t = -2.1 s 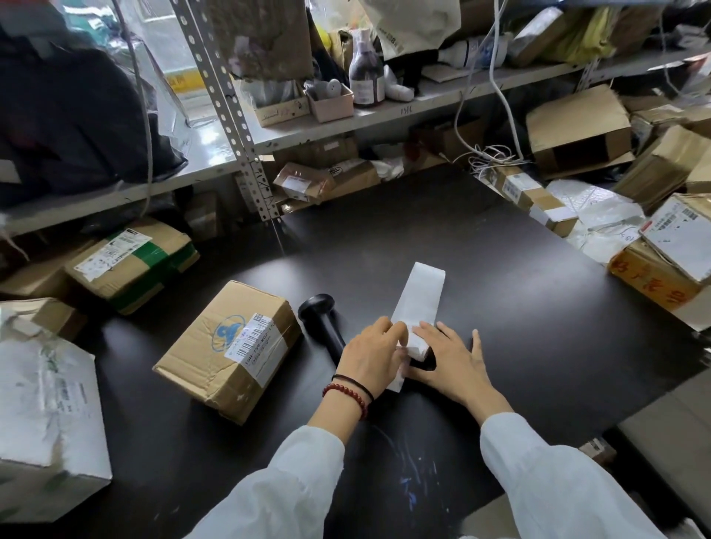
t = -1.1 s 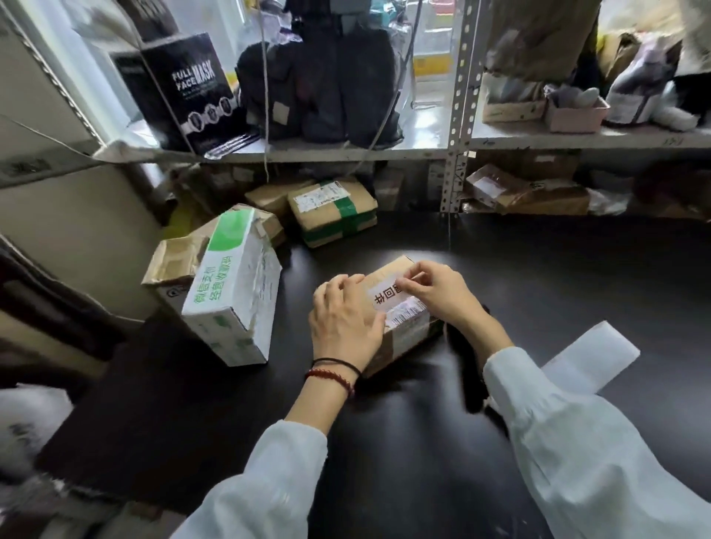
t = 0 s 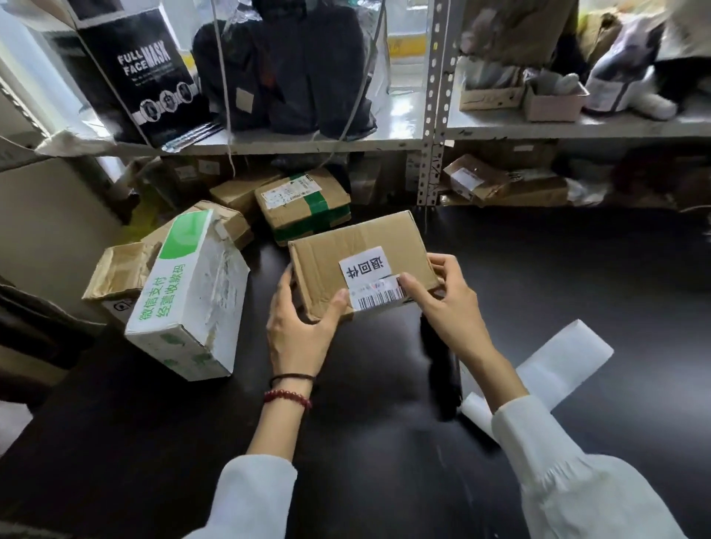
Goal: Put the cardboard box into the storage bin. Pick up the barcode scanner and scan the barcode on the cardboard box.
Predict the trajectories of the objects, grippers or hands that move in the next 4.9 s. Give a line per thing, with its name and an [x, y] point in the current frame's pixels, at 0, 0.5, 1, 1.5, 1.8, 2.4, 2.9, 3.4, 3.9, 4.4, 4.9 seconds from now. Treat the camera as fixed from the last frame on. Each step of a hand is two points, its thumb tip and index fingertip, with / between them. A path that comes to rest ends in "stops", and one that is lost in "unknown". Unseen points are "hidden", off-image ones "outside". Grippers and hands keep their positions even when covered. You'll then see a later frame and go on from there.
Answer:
brown cardboard box with blue logo: [362, 267] [672, 420] outside outside outside outside outside outside hidden hidden hidden
white sticker with black characters: [366, 267] [683, 439] outside outside outside outside outside outside hidden hidden hidden
left hand: [349, 293]/[294, 262] [618, 445]/[587, 347] outside outside outside outside outside outside [524, 414]/[509, 394] [381, 351]/[369, 341] [371, 332]/[361, 320]
right hand: [402, 277]/[417, 260] outside unknown

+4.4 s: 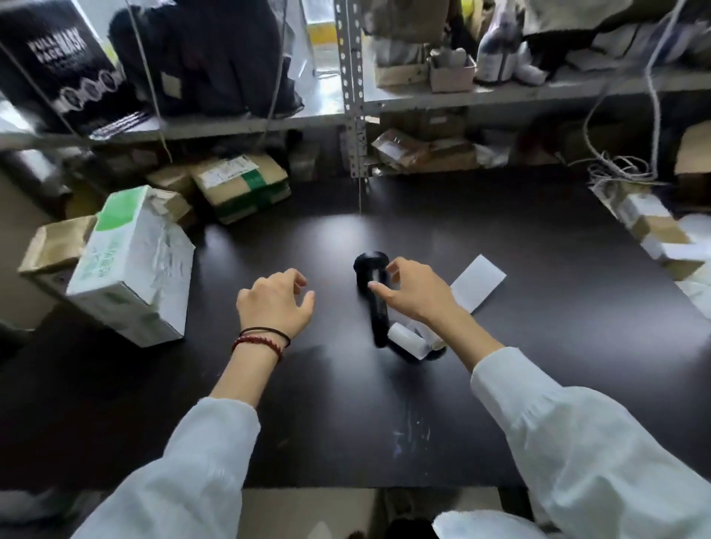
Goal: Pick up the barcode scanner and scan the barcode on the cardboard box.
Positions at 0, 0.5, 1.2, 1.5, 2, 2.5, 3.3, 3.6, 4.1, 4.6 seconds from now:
white and green cardboard box: [133, 267] [133, 267] [133, 267] [139, 260] [212, 248] [323, 223] [333, 213] stops
black barcode scanner: [374, 287] [374, 282] [281, 246] [237, 247] [267, 236] [372, 237] [394, 241] [393, 243] [391, 249] [394, 250]
left hand: [311, 286]/[302, 280] [306, 277]/[297, 269] [180, 249]/[160, 233] [149, 274]/[83, 254] [193, 265]/[157, 231] [297, 221]/[278, 196] [310, 209]/[287, 183] stops
right hand: [371, 281]/[389, 270] [359, 278]/[385, 284] [262, 247]/[270, 244] [217, 250]/[225, 245] [249, 238]/[259, 233] [355, 233]/[365, 229] [375, 237]/[391, 223] [374, 240]/[391, 225] [375, 248]/[387, 234] [378, 250]/[389, 236]

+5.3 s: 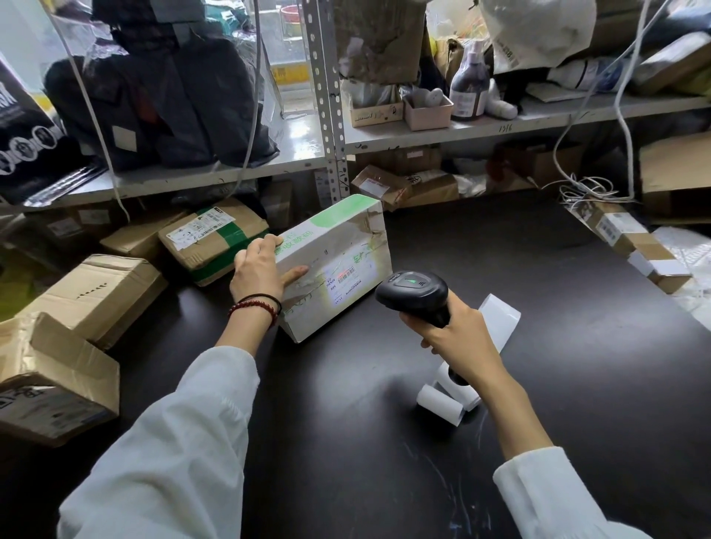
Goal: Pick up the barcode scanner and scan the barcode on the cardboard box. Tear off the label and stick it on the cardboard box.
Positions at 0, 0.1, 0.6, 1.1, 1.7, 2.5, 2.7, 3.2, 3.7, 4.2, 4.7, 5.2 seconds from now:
white and green cardboard box: [332, 268] [331, 269] [295, 354] [312, 381] [300, 381] stops
black barcode scanner: [423, 309] [422, 309] [410, 315] [386, 320] stops
white label roll with trailing backing strip: [457, 387] [457, 387] [457, 387] [457, 387] [457, 387] [467, 379] [466, 378] [457, 378] [453, 378] [436, 355] [390, 372] [404, 380]
white sticker with black characters: hidden hidden hidden hidden hidden [454, 381] [456, 386] [454, 385] [453, 385] [429, 334] [350, 341] [367, 353]
left hand: [307, 263]/[277, 242] [307, 266]/[279, 244] [250, 328]/[251, 307] [262, 352]/[265, 331] [439, 375]/[450, 372] [456, 387]/[458, 368] [455, 381]/[455, 369] [450, 384]/[450, 375] [452, 384]/[448, 375] [417, 328]/[422, 321] [345, 338]/[340, 333] [366, 348]/[364, 343]
right hand: [403, 310]/[413, 291] [403, 311]/[411, 291] [389, 313]/[406, 306] [372, 316]/[383, 319] [456, 361]/[458, 360] [451, 391]/[454, 369] [449, 396]/[457, 367] [451, 391]/[457, 363] [450, 389]/[459, 357] [430, 339]/[438, 322] [362, 329]/[355, 327] [381, 337]/[362, 331]

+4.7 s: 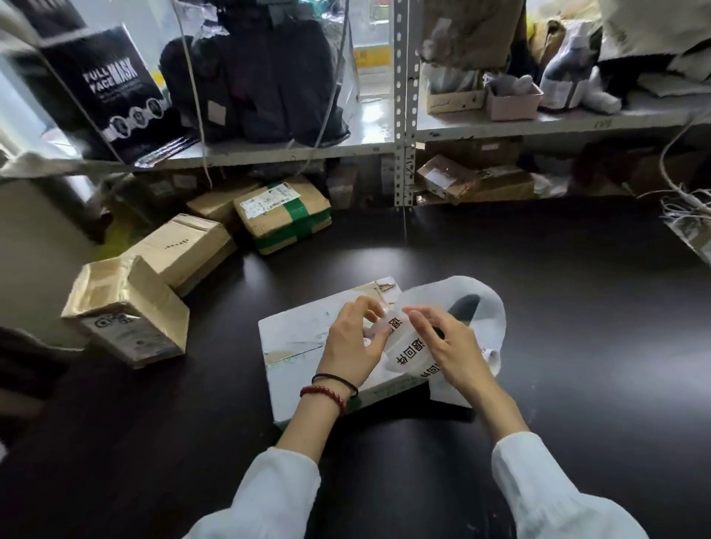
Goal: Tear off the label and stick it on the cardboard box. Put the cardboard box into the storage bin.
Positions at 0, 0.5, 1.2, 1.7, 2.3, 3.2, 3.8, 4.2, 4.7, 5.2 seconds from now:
white and green cardboard box: [339, 350] [339, 350] [339, 350] [339, 350] [337, 352] [330, 358] [646, 440] outside hidden outside
white label roll with trailing backing strip: [428, 361] [440, 373] [471, 370] stops
white sticker with black characters: [392, 325] [407, 339] [378, 330] [338, 319] [338, 315] [332, 325] [671, 386] outside hidden outside
left hand: [388, 321]/[384, 315] [408, 335]/[406, 329] [377, 319]/[372, 320] [338, 321]/[340, 307] [320, 343]/[282, 309] [306, 372]/[253, 361] [548, 406]/[505, 322] outside outside outside
right hand: [406, 315]/[399, 312] [424, 327]/[406, 317] [501, 299]/[484, 280] [348, 308]/[349, 310] [338, 314]/[344, 300] [368, 356]/[402, 317] [708, 481]/outside unknown

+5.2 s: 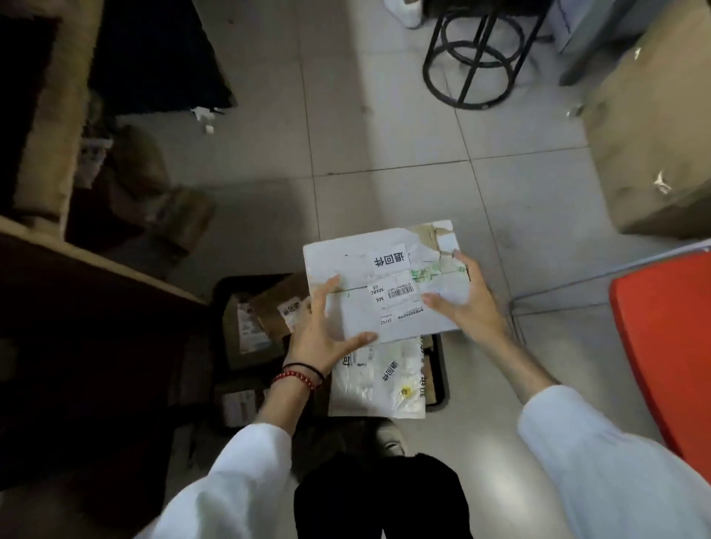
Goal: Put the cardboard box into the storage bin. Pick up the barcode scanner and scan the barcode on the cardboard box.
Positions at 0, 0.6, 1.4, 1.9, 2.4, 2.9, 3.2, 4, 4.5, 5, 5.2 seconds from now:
white and green cardboard box: [387, 284] [379, 311] [363, 322] stops
white sticker with black characters: [389, 259] [383, 293] hidden hidden hidden hidden hidden hidden hidden hidden hidden
left hand: [378, 337]/[340, 278] [355, 342]/[339, 309] unknown
right hand: [421, 297]/[453, 252] [407, 322]/[425, 286] unknown

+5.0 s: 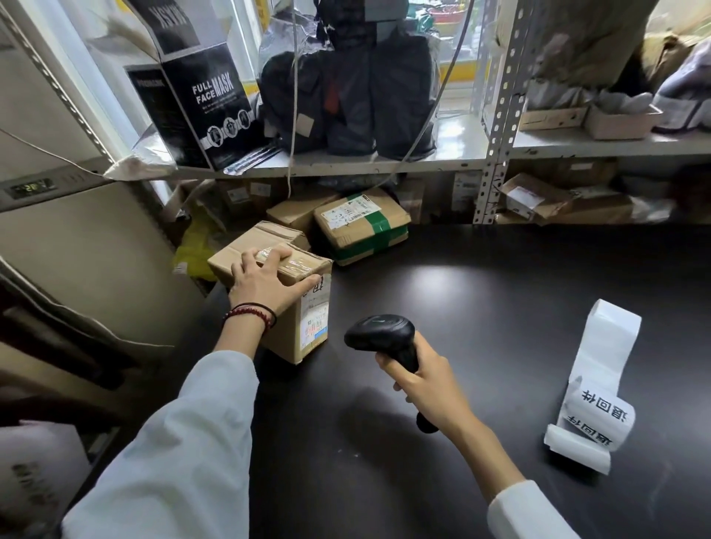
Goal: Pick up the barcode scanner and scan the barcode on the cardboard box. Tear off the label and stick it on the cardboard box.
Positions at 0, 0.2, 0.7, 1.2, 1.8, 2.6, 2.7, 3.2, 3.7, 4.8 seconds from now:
narrow taped brown box with handwritten label: [292, 303] [292, 304] [291, 306] [375, 351] [411, 442] [414, 425] stops
black barcode scanner: [393, 351] [394, 349] [400, 348] [464, 344] [472, 381] [467, 371] stops
white label roll with trailing backing strip: [597, 415] [597, 415] [597, 415] [597, 415] [597, 415] [590, 417] [593, 425] [575, 444] [579, 444] [574, 430]
white sticker with black characters: hidden hidden hidden hidden hidden [590, 409] [594, 419] [578, 439] [584, 437] [574, 420]
left hand: [314, 275]/[285, 249] [314, 275]/[285, 249] [311, 282]/[281, 255] [362, 302]/[352, 286] [400, 360]/[395, 358] [575, 392]/[570, 390] [583, 400]/[581, 391] [581, 420]/[587, 400] [587, 434]/[603, 421] [591, 432]/[591, 411]
right hand: [379, 356]/[384, 339] [379, 353]/[384, 336] [385, 352]/[391, 336] [445, 343]/[456, 341] [459, 378]/[476, 388] [614, 411]/[628, 390] [605, 420]/[617, 397] [568, 455]/[604, 412] [579, 443]/[594, 423] [596, 438]/[622, 419]

